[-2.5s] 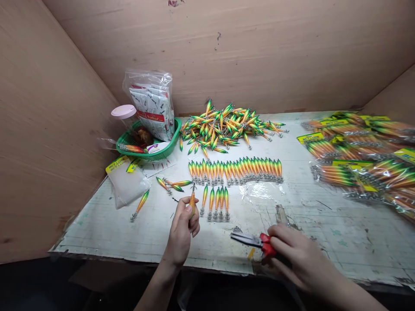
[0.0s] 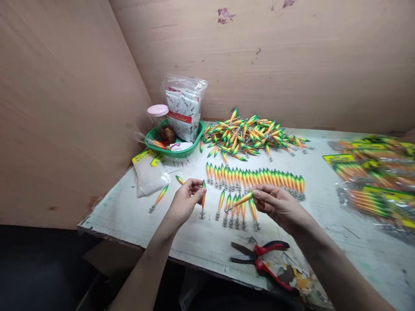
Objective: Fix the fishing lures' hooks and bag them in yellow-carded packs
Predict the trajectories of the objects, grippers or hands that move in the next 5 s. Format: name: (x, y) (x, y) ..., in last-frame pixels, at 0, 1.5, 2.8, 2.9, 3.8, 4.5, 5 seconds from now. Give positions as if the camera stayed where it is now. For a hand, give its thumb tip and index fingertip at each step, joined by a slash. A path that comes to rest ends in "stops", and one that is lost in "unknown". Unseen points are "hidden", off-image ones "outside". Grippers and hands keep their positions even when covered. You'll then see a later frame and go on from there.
green-orange squid lure: (241, 200) (263, 214) hidden hidden (258, 209) stops
green-orange squid lure: (204, 195) (227, 194) stops
green-orange squid lure: (180, 181) (223, 191) (266, 214) (266, 215) (264, 209) stops
green-orange squid lure: (161, 196) (161, 196) (238, 211) (240, 212) (213, 200) stops
green-orange squid lure: hidden hidden hidden hidden hidden (269, 119) (286, 124)
left hand: (206, 188)/(203, 185) (226, 190)/(221, 179) (242, 202)/(241, 195) (245, 203)/(244, 196) (234, 159)/(234, 156) (238, 127)/(235, 126) (247, 129)/(248, 125)
right hand: (254, 191)/(251, 195) (256, 198)/(268, 206) (268, 203)/(258, 198) (269, 206)/(257, 200) (257, 153)/(259, 152) (261, 121)/(261, 117) (283, 120)/(280, 122)

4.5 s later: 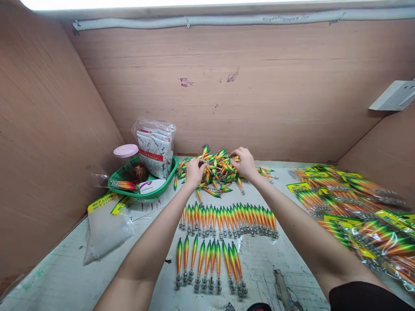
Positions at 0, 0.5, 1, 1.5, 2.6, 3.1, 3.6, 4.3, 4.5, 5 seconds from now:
green-orange squid lure: hidden hidden (224, 216) (229, 238) hidden (187, 259) stops
green-orange squid lure: (233, 158) (246, 165) (247, 216) (253, 243) (241, 259) stops
green-orange squid lure: hidden hidden hidden hidden hidden (210, 179) (216, 208) (216, 225) (167, 241) (173, 261)
green-orange squid lure: hidden hidden hidden hidden hidden (248, 183) (260, 216) (248, 234) (256, 252) (245, 257)
left hand: (208, 165)/(205, 163) (215, 167)/(216, 163) (225, 208)/(228, 195) (227, 229)/(232, 211) (208, 176)/(203, 174) (211, 178)/(211, 180) (220, 211)/(215, 194) (217, 226)/(214, 205) (176, 235)/(172, 222) (197, 210)/(198, 204)
right hand: (227, 159)/(228, 155) (244, 160)/(242, 161) (253, 210)/(252, 206) (250, 230)/(243, 223) (219, 192)/(220, 187) (255, 179)/(250, 176) (265, 213)/(256, 199) (244, 231)/(245, 225) (244, 247)/(254, 239) (238, 207)/(239, 209)

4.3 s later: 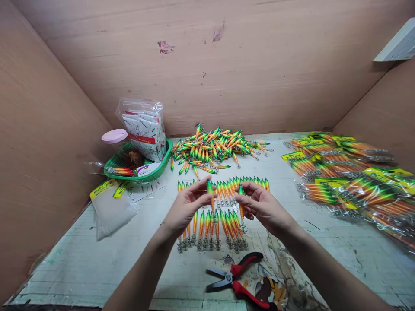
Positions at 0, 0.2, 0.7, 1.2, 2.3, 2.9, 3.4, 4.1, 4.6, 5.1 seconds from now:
green-orange squid lure: (210, 194) (168, 214) (176, 231) (176, 231) hidden hidden hidden hidden hidden hidden
green-orange squid lure: (241, 200) (250, 215) (241, 221) (241, 221) (241, 221) hidden hidden hidden hidden hidden
green-orange squid lure: hidden hidden (208, 170) (211, 169) (205, 190) (220, 207) (188, 205) (195, 221) stops
green-orange squid lure: (222, 167) (222, 167) (222, 167) (221, 167) (239, 187) (240, 209) (249, 215) (246, 221) stops
green-orange squid lure: hidden hidden hidden hidden hidden hidden hidden (193, 172) (194, 174) (201, 178)
left hand: (210, 195)/(208, 178) (175, 209)/(172, 198) (194, 186)/(195, 181) (215, 173)/(214, 169) (206, 188)/(206, 179) (222, 205)/(219, 195) (191, 207)/(188, 202) (195, 171)/(192, 169) (195, 169)/(191, 170) (204, 175)/(201, 182)
right hand: (236, 197)/(238, 192) (239, 212)/(248, 205) (233, 179)/(235, 182) (222, 169)/(223, 165) (244, 180)/(233, 173) (245, 200)/(230, 186) (243, 208)/(242, 203) (209, 168)/(211, 165) unknown

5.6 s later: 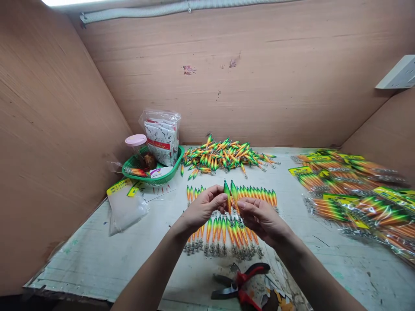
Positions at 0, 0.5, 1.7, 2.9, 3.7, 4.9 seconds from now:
green-orange squid lure: (228, 196) (212, 193) hidden hidden hidden hidden
green-orange squid lure: (235, 196) (243, 202) (256, 230) hidden hidden hidden
green-orange squid lure: hidden hidden hidden (233, 192) (232, 200) (203, 208)
green-orange squid lure: hidden hidden hidden (241, 191) (244, 201) (259, 226)
left hand: (231, 196)/(226, 198) (212, 192)/(206, 195) (208, 169)/(205, 165) (237, 188)/(232, 185) (231, 194)/(224, 189) (205, 205)/(201, 189)
right hand: (237, 202)/(245, 212) (247, 212)/(250, 219) unknown

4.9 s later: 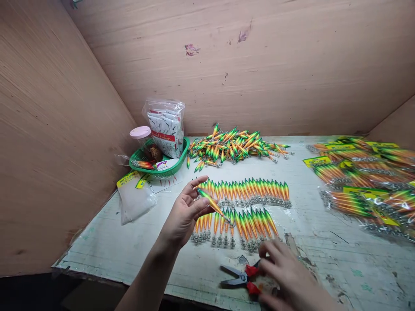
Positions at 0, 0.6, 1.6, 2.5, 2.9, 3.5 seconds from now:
red-handled pliers: (249, 278) (272, 267) (267, 250) (272, 249) (274, 249) (279, 251)
green-orange squid lure: (210, 202) (216, 226) (227, 226) (226, 235) (230, 229) (234, 229)
left hand: (212, 200)/(207, 182) (208, 228)/(217, 231) (226, 233)/(227, 229) (230, 239)/(233, 220) (228, 242)/(236, 219) (231, 246)/(239, 220)
right hand: (259, 277)/(262, 271) (279, 282)/(274, 282) (266, 258)/(267, 261) (270, 258)/(274, 268) (276, 257)/(279, 267) (279, 259)/(283, 269)

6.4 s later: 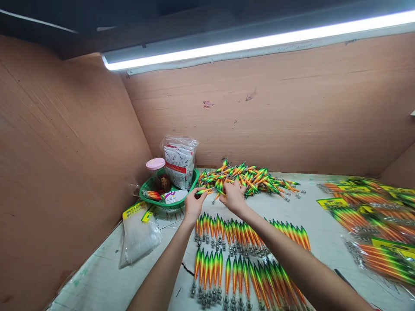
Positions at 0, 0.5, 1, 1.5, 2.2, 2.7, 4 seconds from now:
red-handled pliers: (344, 279) (344, 279) (344, 279) (344, 279) (344, 279) (344, 279) outside
green-orange squid lure: (203, 192) (225, 225) (239, 244) (253, 255) (270, 257) (281, 259) (273, 298)
green-orange squid lure: hidden (240, 237) (266, 267) (280, 280) (333, 310) (324, 304) (292, 309)
green-orange squid lure: (222, 190) (274, 224) (293, 250) (310, 265) (349, 278) outside (310, 282)
left hand: (208, 189)/(205, 189) (232, 231)/(232, 226) (248, 256)/(248, 242) (264, 269)/(263, 253) (323, 297)/(319, 292) (275, 271)/(279, 269) outside/(281, 300)
right hand: (216, 192)/(219, 188) (276, 224)/(274, 220) (302, 252)/(292, 238) (316, 265)/(306, 251) (343, 277)/(347, 277) outside (322, 285)/(332, 292)

